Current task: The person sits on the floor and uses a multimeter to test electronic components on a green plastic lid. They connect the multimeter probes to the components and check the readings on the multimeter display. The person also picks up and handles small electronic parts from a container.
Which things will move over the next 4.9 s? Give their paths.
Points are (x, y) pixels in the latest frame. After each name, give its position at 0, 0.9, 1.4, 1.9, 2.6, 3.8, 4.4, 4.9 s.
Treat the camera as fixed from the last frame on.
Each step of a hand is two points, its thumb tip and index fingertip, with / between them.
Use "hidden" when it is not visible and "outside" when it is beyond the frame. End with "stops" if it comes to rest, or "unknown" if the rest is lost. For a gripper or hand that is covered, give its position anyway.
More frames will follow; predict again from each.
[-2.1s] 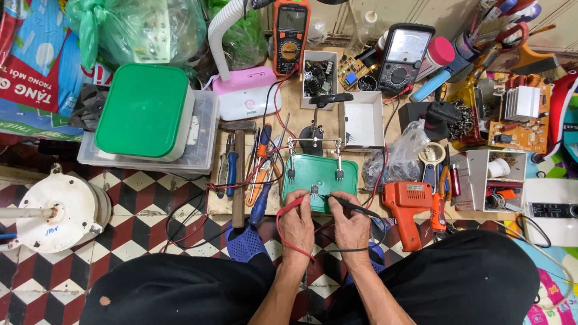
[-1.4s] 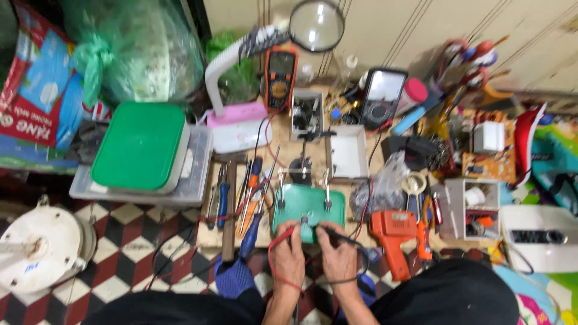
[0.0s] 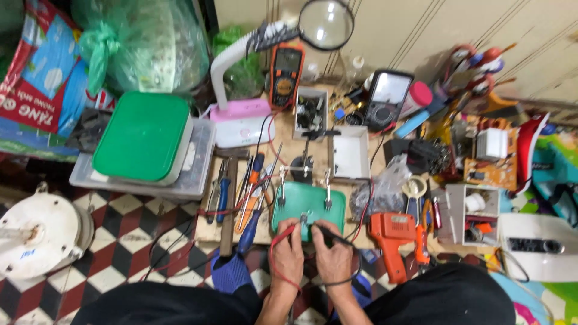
red multimeter probe: (284, 233) (340, 285) (345, 261) (349, 238) (336, 246) (329, 242) stops
black multimeter probe: (332, 236) (337, 264) (299, 264) (248, 261) (273, 237) (277, 234) (280, 233) (282, 233)
left hand: (296, 227)/(299, 225) (323, 277)/(329, 267) (290, 262)/(298, 232) (259, 240)/(268, 223) (288, 230)/(293, 226) (291, 227)/(296, 225) stops
right hand: (316, 229)/(315, 225) (326, 269)/(324, 249) (333, 280)/(316, 246) (344, 246)/(341, 230) (324, 237)/(321, 228) (318, 235)/(316, 232) stops

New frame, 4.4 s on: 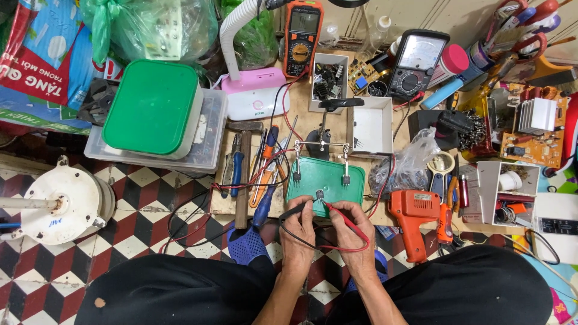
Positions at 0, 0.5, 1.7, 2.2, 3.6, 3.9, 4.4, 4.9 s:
black multimeter probe: (294, 209) (297, 209) (301, 209) (303, 210) (304, 211) (305, 211) (304, 212) (278, 212)
left hand: (307, 204)/(312, 201) (310, 204)/(312, 202) (313, 203)/(315, 201) (316, 205)/(317, 200) (317, 205)/(318, 200) (317, 205)/(318, 200) (318, 206)/(318, 198) (288, 202)/(294, 196)

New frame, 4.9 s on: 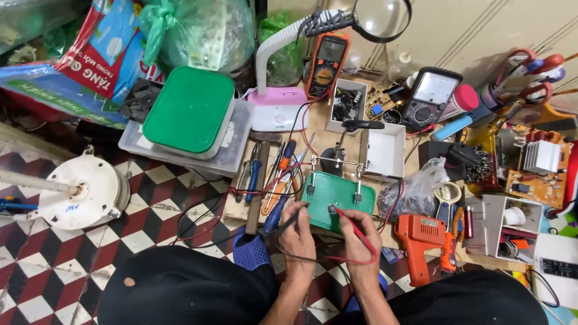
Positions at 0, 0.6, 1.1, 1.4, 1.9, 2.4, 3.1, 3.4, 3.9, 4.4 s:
red multimeter probe: (353, 227) (343, 220) stops
black multimeter probe: (290, 219) (280, 214) (284, 213) (286, 213) (289, 209) (294, 207) stops
right hand: (343, 219)/(342, 215) (328, 209)/(326, 206) (327, 211)/(325, 207) (327, 212)/(325, 208) (327, 210)/(325, 207) stops

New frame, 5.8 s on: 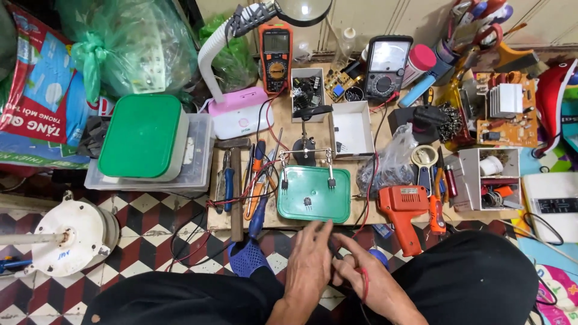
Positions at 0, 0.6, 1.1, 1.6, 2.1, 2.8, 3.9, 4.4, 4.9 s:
red multimeter probe: (364, 278) (359, 270) (345, 277) (340, 282) (340, 283) (340, 278) (340, 277) (323, 279) (323, 279)
black multimeter probe: (336, 254) (349, 257) (337, 260) (333, 258) (332, 258) (329, 258) (330, 258) hidden hidden
left hand: (325, 248)/(329, 220) (312, 205)/(306, 194) (304, 208)/(299, 195) (306, 210)/(303, 199) (308, 202)/(304, 191) (306, 200)/(307, 193) (306, 203)/(304, 192) (278, 191)/(278, 189) (286, 187)/(281, 183)
right hand: (334, 260)/(331, 234) (359, 259)/(349, 253) (342, 270)/(336, 263) (338, 277)/(330, 272) (338, 279)/(332, 275) (338, 282)/(332, 280) (339, 283)/(332, 280) (320, 249)/(315, 240) (278, 166)/(290, 175)

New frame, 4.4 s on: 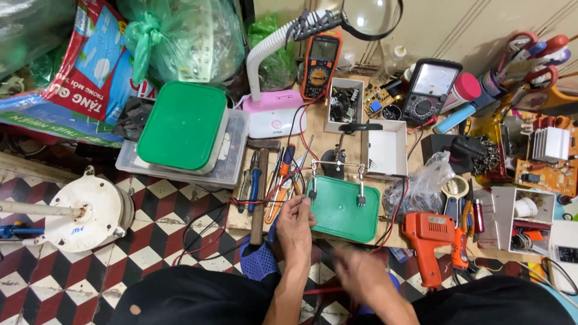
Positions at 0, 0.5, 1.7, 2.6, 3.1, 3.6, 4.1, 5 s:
small black transistor: hidden hidden hidden hidden hidden (369, 274) (329, 286) (359, 213)
left hand: (306, 200)/(305, 198) (315, 197)/(307, 192) (337, 226)/(334, 227) (359, 236)/(362, 236) (372, 279)/(372, 243) (383, 283)/(377, 256) (334, 296)/(333, 252) (356, 225)/(348, 203)
right hand: (339, 265)/(333, 254) (307, 174)/(319, 186) (334, 242)/(328, 215) (362, 244)/(351, 233) (373, 257)/(369, 238) (372, 254)/(359, 236) (340, 247)/(328, 231) (483, 194)/(474, 183)

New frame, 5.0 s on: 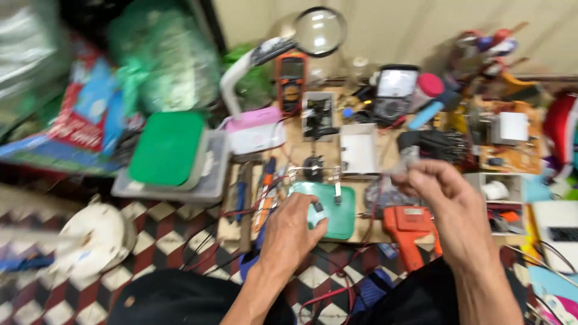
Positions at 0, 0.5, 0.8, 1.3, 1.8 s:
small black transistor: (318, 207) (370, 143) (369, 141) (369, 137) (369, 132)
left hand: (323, 220)/(314, 201) (369, 154)/(362, 143) (359, 147)/(365, 134) (368, 144)/(376, 138) (343, 197)/(332, 200)
right hand: (412, 176)/(408, 169) (451, 148)/(452, 139) (457, 154)/(461, 142) (448, 152)/(458, 134) (400, 175)/(401, 159)

